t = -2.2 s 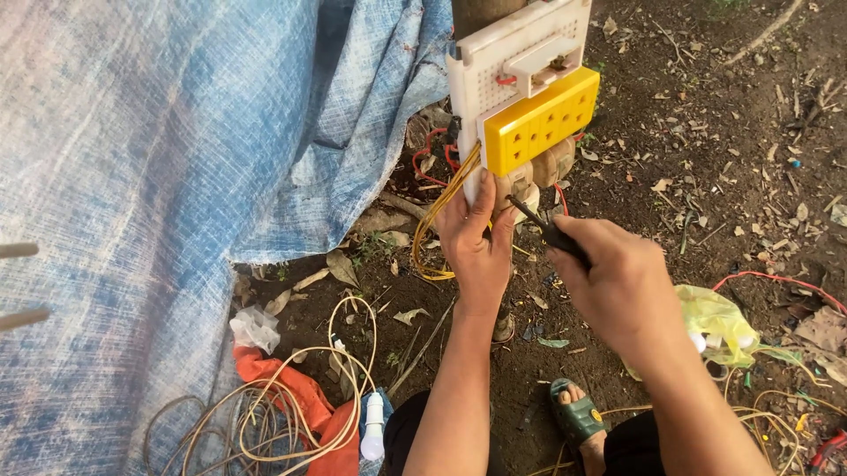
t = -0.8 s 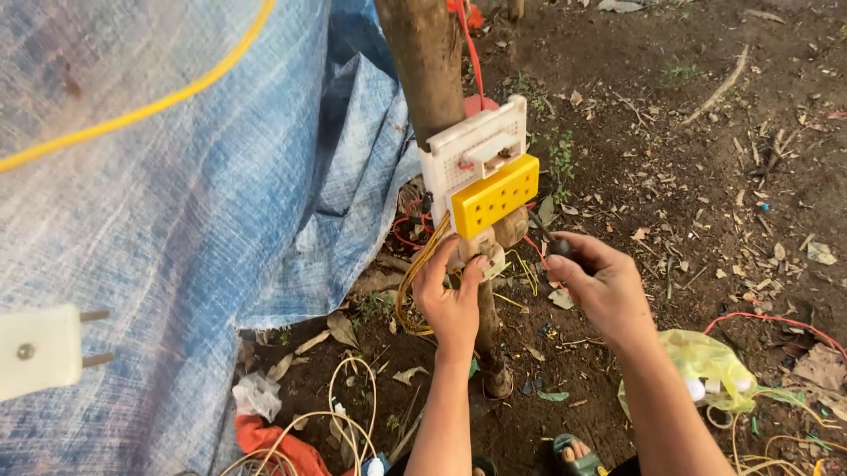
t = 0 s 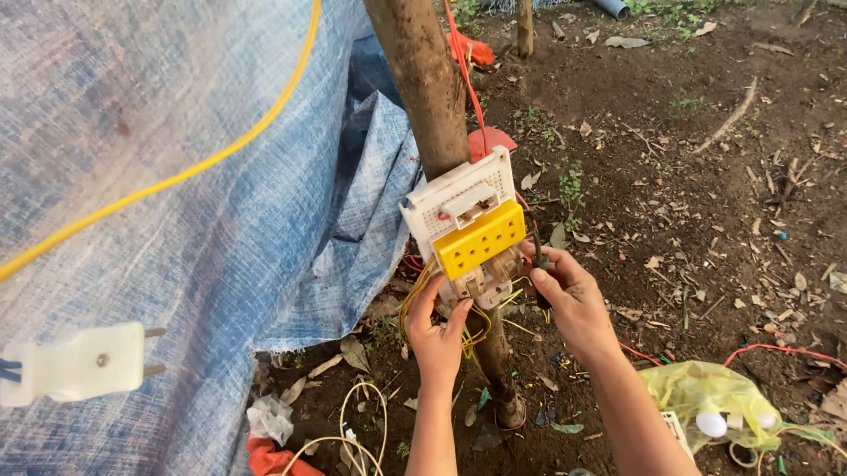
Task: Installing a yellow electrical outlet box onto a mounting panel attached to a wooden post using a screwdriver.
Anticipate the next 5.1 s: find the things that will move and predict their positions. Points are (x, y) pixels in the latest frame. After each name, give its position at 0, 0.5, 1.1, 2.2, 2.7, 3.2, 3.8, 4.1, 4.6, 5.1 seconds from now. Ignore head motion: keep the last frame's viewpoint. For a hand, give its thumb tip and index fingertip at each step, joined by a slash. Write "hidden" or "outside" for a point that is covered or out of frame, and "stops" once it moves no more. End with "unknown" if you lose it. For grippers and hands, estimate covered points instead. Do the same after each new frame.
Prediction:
black-handled screwdriver: (540, 262) (542, 263) (540, 281) (495, 321) (493, 320) (489, 319) (499, 316) (501, 330) (490, 319) (478, 305)
right hand: (535, 268)/(526, 246) (540, 271)/(534, 254) (541, 298)/(536, 276) (496, 338)/(491, 306) (496, 340)/(498, 305) (493, 335)/(496, 303) (499, 327)/(500, 316) (496, 322)/(481, 319) (497, 333)/(489, 304) (501, 333)/(478, 297)

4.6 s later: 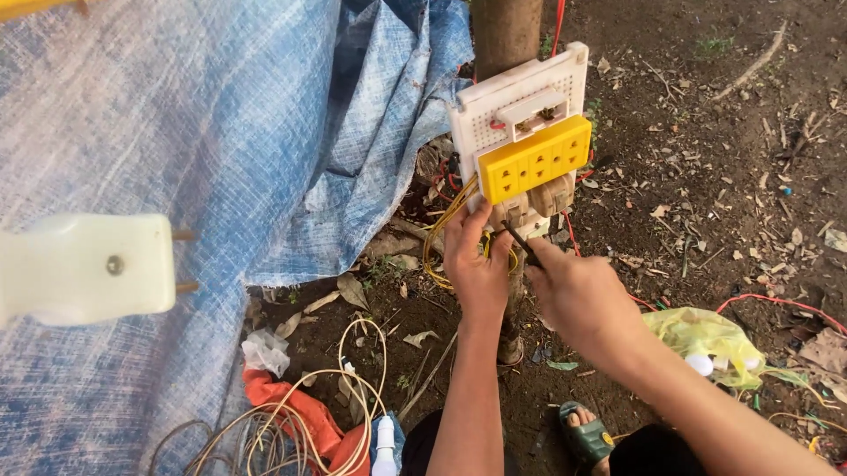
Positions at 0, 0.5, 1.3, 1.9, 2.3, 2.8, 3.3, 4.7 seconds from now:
black-handled screwdriver: (532, 257) (523, 241) (539, 257) (540, 250) (546, 247) (540, 247) (539, 240) (539, 250)
right hand: (542, 272)/(531, 241) (547, 272)/(522, 232) (536, 282)/(535, 221) (540, 256)/(528, 249) (567, 266)/(548, 231) (550, 256)/(537, 243) (569, 261)/(542, 226) (538, 260)/(530, 240)

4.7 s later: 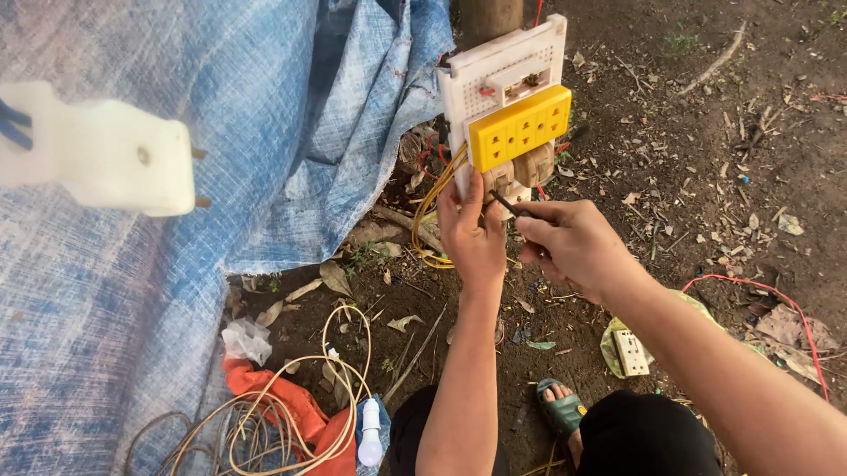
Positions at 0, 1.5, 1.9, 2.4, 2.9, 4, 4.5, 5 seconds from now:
black-handled screwdriver: (524, 218) (524, 219) (530, 226) (529, 241) (547, 266) (548, 242) (544, 247) (547, 234)
left hand: (495, 199)/(476, 168) (498, 201)/(478, 171) (498, 202)/(475, 172) (494, 203)/(470, 172) (497, 203)/(471, 172) (509, 208)/(478, 179) stops
right hand: (523, 227)/(515, 210) (526, 220)/(517, 216) (529, 235)/(520, 198) (518, 217)/(506, 205) (541, 281)/(534, 222) (553, 263)/(550, 225) (546, 260)/(543, 224) (544, 249)/(545, 217)

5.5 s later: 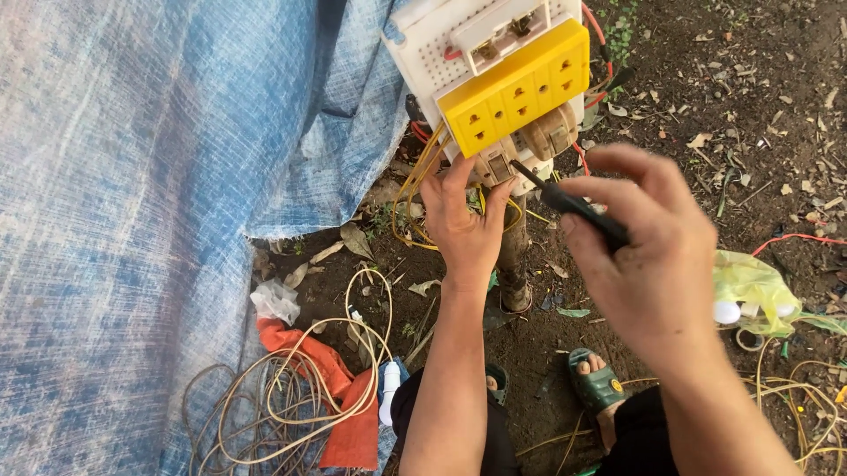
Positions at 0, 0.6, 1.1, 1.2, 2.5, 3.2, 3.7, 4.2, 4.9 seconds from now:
black-handled screwdriver: (570, 205) (576, 206) (576, 210) (559, 236) (520, 222) (531, 228) (544, 238) outside (715, 139)
left hand: (511, 182)/(469, 159) (510, 180)/(470, 154) (508, 181)/(466, 155) (501, 185)/(466, 155) (494, 191)/(468, 154) (490, 247)/(469, 203) unknown
right hand: (573, 218)/(569, 183) (579, 220)/(606, 203) (576, 229)/(609, 218) (560, 252)/(596, 243) (539, 268)/(527, 240) (521, 268)/(530, 252) (542, 276)/(558, 269) outside (724, 140)/(743, 124)

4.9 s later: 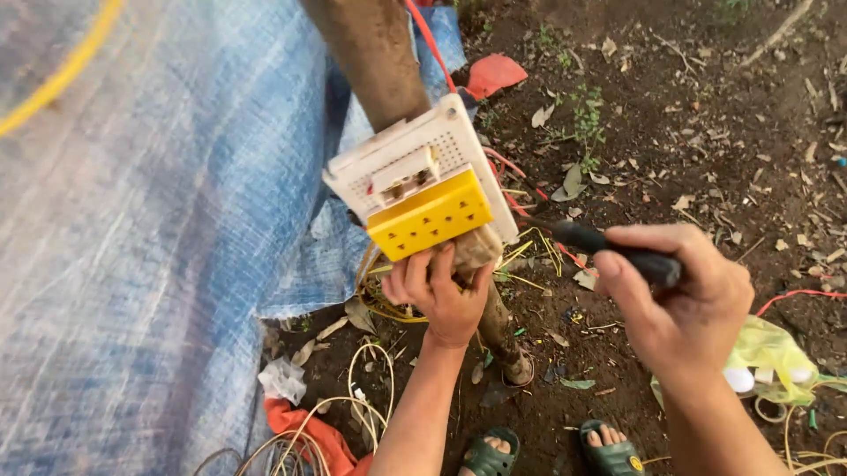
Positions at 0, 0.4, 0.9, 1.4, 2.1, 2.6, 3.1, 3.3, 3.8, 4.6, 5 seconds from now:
black-handled screwdriver: (598, 246) (598, 268) (578, 313) (564, 294) (555, 282) (554, 283) (559, 282) (562, 275) (564, 279) (557, 273) (560, 271)
left hand: (495, 256)/(449, 247) (484, 255)/(458, 233) (503, 254)/(468, 242) (503, 243)/(470, 229) stops
right hand: (604, 248)/(617, 234) (602, 289)/(617, 265) (587, 351)/(598, 323) (566, 328)/(576, 305) (561, 316)/(570, 293) (561, 318)/(569, 293) (558, 310)/(585, 285) (567, 308)/(593, 266) (563, 314)/(587, 260) (554, 301)/(591, 270) (565, 300)/(590, 268)

